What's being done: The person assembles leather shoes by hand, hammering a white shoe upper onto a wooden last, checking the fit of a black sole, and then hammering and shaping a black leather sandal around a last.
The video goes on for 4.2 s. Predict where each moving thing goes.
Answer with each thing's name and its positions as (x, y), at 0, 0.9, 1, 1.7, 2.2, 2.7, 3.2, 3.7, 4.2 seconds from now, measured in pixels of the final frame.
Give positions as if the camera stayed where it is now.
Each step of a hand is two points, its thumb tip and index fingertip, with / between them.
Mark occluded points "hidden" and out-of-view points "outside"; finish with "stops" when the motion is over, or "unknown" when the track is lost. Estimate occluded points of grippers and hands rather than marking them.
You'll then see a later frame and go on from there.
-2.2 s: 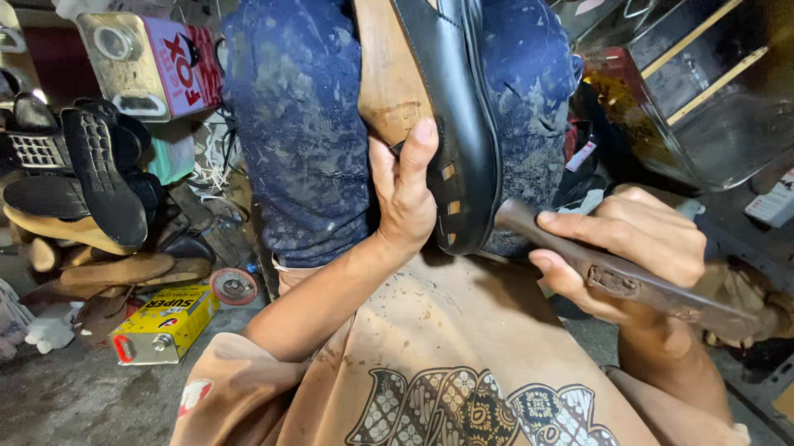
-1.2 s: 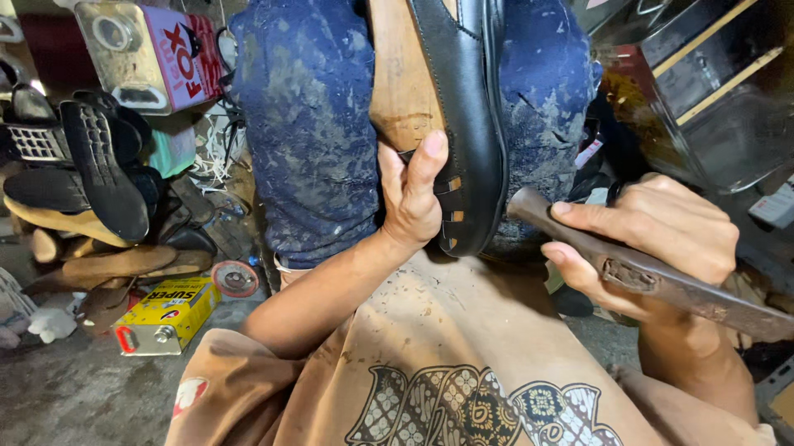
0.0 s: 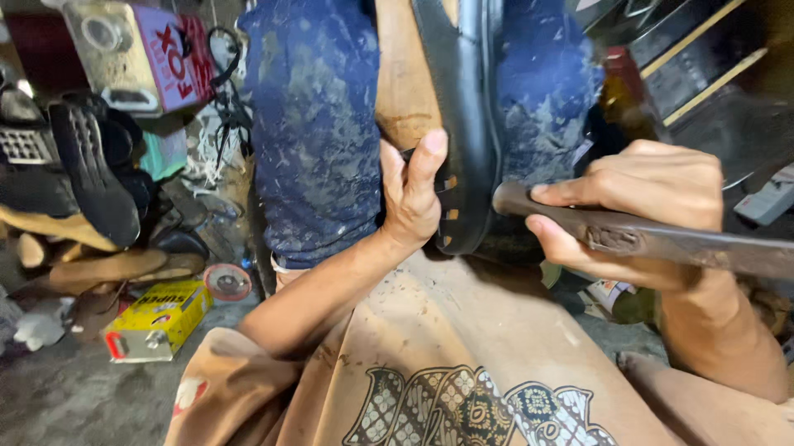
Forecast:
black leather sandal on wooden last: (449, 102) (458, 93) (458, 98) (463, 103) (473, 119) (470, 118) (464, 152) stops
cobbler's hammer with wooden handle: (623, 237) (645, 210) (640, 220) (642, 178) (660, 250) (659, 220) (640, 244) (638, 233) (641, 204)
left hand: (434, 141)/(398, 89) (443, 148)/(425, 103) (444, 152)/(427, 105) (450, 152)/(449, 115) (445, 156)/(443, 124) (447, 157)/(445, 122) (437, 174)/(432, 129) (441, 173)/(429, 130) (442, 174)/(437, 136)
right hand: (534, 220)/(547, 204) (546, 213)/(551, 190) (553, 206)/(564, 177) (546, 194)/(553, 172) (575, 225)/(588, 195) (560, 215)/(568, 188) (559, 227)/(570, 199) (544, 220)/(552, 196) (536, 210)/(544, 185)

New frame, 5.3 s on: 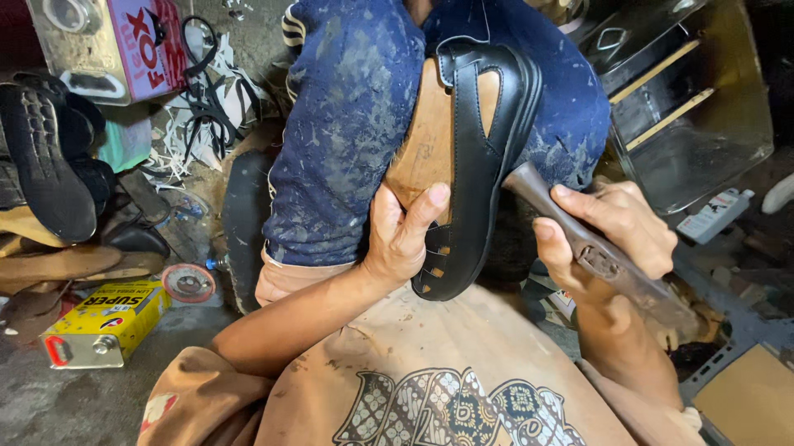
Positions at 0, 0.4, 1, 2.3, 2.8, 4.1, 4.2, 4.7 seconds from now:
black leather sandal on wooden last: (465, 165) (471, 162) (481, 178) (465, 188) (468, 180) (473, 150) (472, 153) (527, 175)
cobbler's hammer with wooden handle: (600, 260) (610, 253) (656, 221) (602, 246) (617, 241) (680, 154) (677, 146) outside
left hand: (439, 194)/(438, 156) (446, 198)/(446, 172) (482, 152)/(440, 60) (462, 155)/(441, 91) (467, 151)/(446, 91) (474, 155)/(458, 93) (473, 154)/(458, 93) (512, 213)/(521, 107)
right hand: (549, 222)/(564, 202) (539, 210)/(559, 198) (599, 194)/(608, 175) (539, 222)/(550, 201) (529, 205)/(545, 187) (573, 160)/(581, 140) (568, 150)/(577, 125) (695, 212)/(698, 150)

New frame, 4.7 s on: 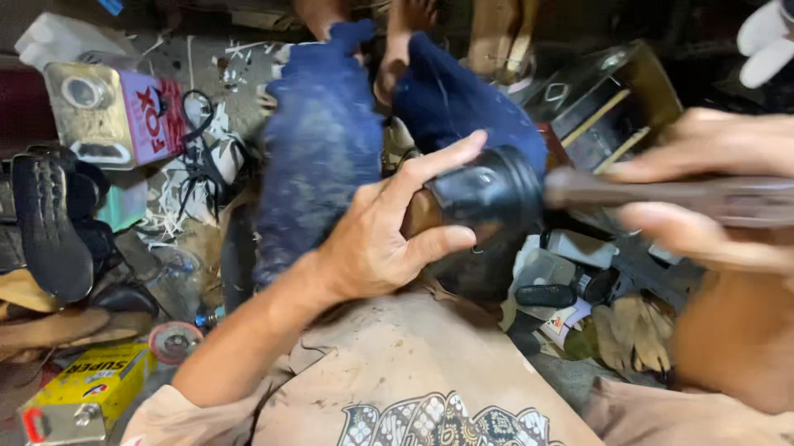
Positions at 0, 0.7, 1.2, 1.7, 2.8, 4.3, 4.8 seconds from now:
black leather sandal on wooden last: (478, 204) (522, 171) (513, 201) (498, 203) (479, 204) (438, 155) (427, 153)
cobbler's hammer with wooden handle: (720, 201) (612, 285) (639, 297) (623, 310) (629, 315) (589, 306) (558, 302)
left hand: (469, 236)/(467, 151) (500, 132)/(485, 146) (491, 202)/(484, 186) (485, 222)/(478, 200) (477, 241)/(478, 219) (429, 179)/(420, 160) (419, 185)/(407, 152)
right hand: (618, 225)/(610, 176) (561, 238)/(580, 225) (559, 272)/(567, 247) (546, 266)/(556, 252) (553, 282)/(565, 262) (528, 271)/(537, 260) (506, 273)/(520, 257)

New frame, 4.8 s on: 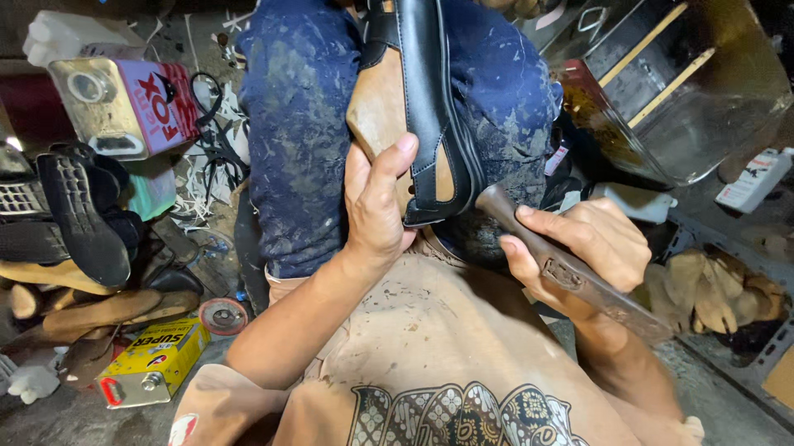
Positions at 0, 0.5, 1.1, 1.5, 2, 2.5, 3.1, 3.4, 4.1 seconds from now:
black leather sandal on wooden last: (416, 109) (418, 113) (425, 121) (426, 125) (423, 122) (426, 126) (428, 211) (427, 211) (419, 206)
cobbler's hammer with wooden handle: (568, 273) (571, 256) (565, 264) (561, 215) (570, 218) (562, 151) (581, 288) (552, 290) (540, 250)
left hand: (405, 148)/(397, 111) (411, 154)/(401, 126) (417, 160)/(417, 120) (425, 168)/(417, 115) (418, 174)/(417, 117) (420, 174)/(418, 119) (413, 194)/(403, 139) (408, 186)/(400, 140) (414, 182)/(405, 132)
right hand: (508, 241)/(525, 222) (493, 220)/(507, 214) (505, 233)/(525, 216) (477, 205)/(504, 198) (484, 207)/(504, 192) (473, 172)/(492, 161) (514, 277)/(522, 253) (487, 274)/(495, 256) (472, 237)/(478, 225)

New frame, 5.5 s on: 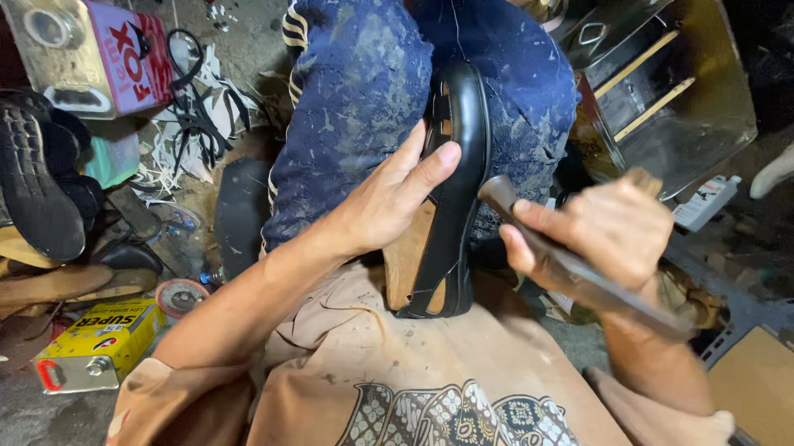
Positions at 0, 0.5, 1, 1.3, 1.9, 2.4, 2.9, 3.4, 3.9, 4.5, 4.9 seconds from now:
black leather sandal on wooden last: (444, 201) (444, 199) (450, 194) (452, 194) (453, 194) (452, 193) (459, 194) (453, 196) (455, 197) (459, 182) (488, 172)
cobbler's hammer with wooden handle: (573, 270) (589, 257) (590, 252) (605, 251) (621, 208) (622, 231) (683, 216) (626, 245) (666, 174) (657, 218) (700, 194)
left hand: (450, 151)/(424, 120) (465, 157)/(462, 107) (473, 161)/(449, 91) (461, 156)/(445, 92) (469, 159)/(451, 89) (466, 162)/(455, 92) (489, 172)/(485, 88) (480, 171)/(478, 81) (482, 174)/(484, 88) (483, 178)/(484, 91) (508, 208)/(514, 92)
right hand: (511, 228)/(521, 214) (518, 236)/(532, 213) (520, 223)/(533, 214) (527, 231)/(540, 207) (532, 202)/(548, 186) (556, 202)/(569, 181) (575, 201)/(585, 175) (561, 207)/(574, 189) (558, 185)/(568, 161) (571, 196)/(583, 172) (627, 211)/(618, 183)

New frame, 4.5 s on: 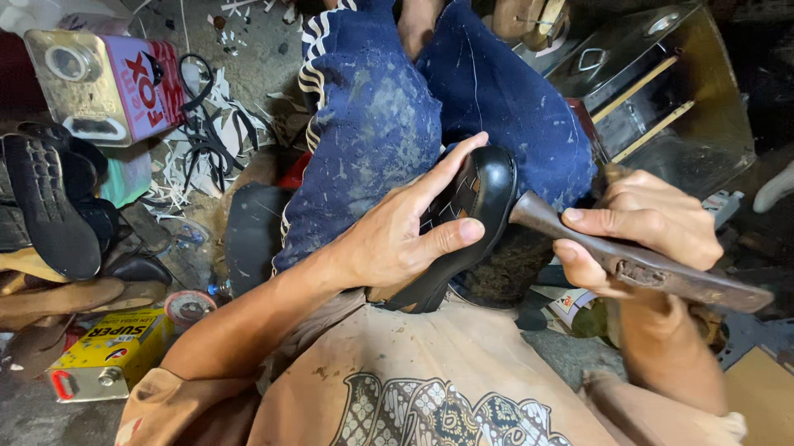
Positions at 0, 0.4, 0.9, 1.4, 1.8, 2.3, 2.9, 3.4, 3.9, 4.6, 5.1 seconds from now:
black leather sandal on wooden last: (457, 229) (483, 226) (439, 231) (489, 271) (421, 261) (450, 255) (439, 255) (438, 264) (466, 281) (473, 224) (470, 224)
cobbler's hammer with wooden handle: (643, 271) (684, 251) (621, 274) (501, 286) (515, 318) (515, 318) (515, 318) (515, 318) (504, 285) (654, 329) (654, 323)
left hand: (478, 231)/(481, 140) (501, 262)/(507, 151) (487, 242)/(509, 193) (472, 304)/(552, 196) (464, 312)/(515, 233) (492, 289)/(522, 228) (494, 290)/(515, 233) (491, 303)/(503, 243) (518, 307)/(471, 229) (507, 267)/(477, 155) (497, 269)/(467, 161)
right hand: (563, 243)/(575, 219) (616, 260)/(608, 231) (559, 275)/(556, 248) (478, 310)/(513, 321) (520, 315)/(553, 309) (514, 290)/(555, 262) (522, 297)/(558, 283) (514, 315)/(537, 207) (514, 310)/(532, 303) (577, 294)/(590, 254) (549, 280)/(559, 238)

